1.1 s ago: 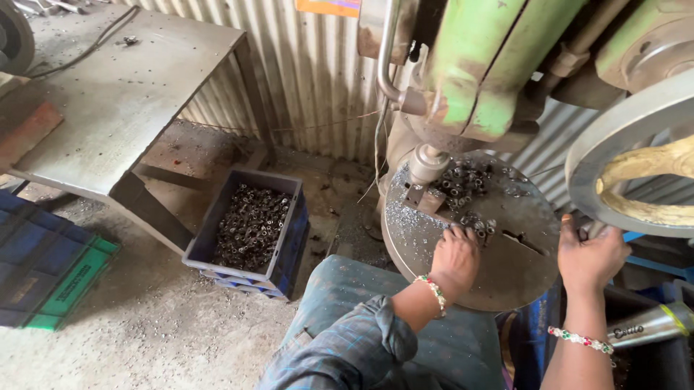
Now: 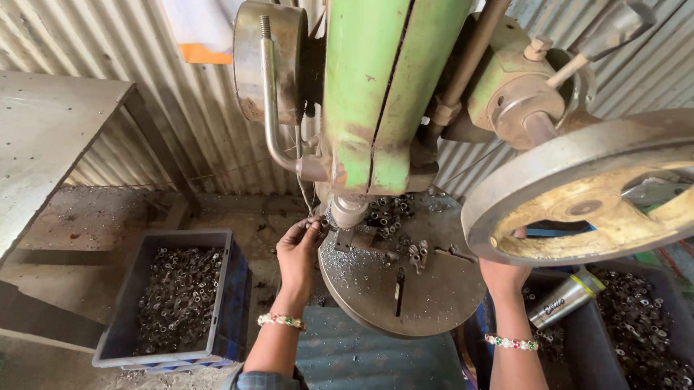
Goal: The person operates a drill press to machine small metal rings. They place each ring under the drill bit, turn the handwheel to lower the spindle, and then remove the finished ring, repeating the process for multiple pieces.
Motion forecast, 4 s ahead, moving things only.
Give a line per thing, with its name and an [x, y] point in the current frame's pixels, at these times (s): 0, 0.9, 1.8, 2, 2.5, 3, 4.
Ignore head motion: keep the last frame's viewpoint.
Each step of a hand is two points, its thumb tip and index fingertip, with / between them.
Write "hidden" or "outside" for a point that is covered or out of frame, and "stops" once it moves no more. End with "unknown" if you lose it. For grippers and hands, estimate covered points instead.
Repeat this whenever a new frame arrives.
small metal ring: [323, 222] [328, 227] [319, 224] [322, 222] [327, 225] [334, 238] hidden
drill press feed lever: [510, 234] [481, 164] [505, 214] [503, 214] [509, 230] [479, 167] hidden
left hand: [314, 226]/[316, 220] [324, 229]/[328, 225] [308, 204]/[301, 219] [310, 202]/[306, 217] [322, 206]/[321, 219] [330, 218]/[329, 233] [188, 242]/[144, 230]
right hand: [480, 239]/[512, 217] [468, 146]/[469, 146] [490, 241]/[491, 249] [490, 244]/[491, 248] [495, 248]/[493, 236] [472, 153]/[469, 157] [491, 232]/[499, 230]

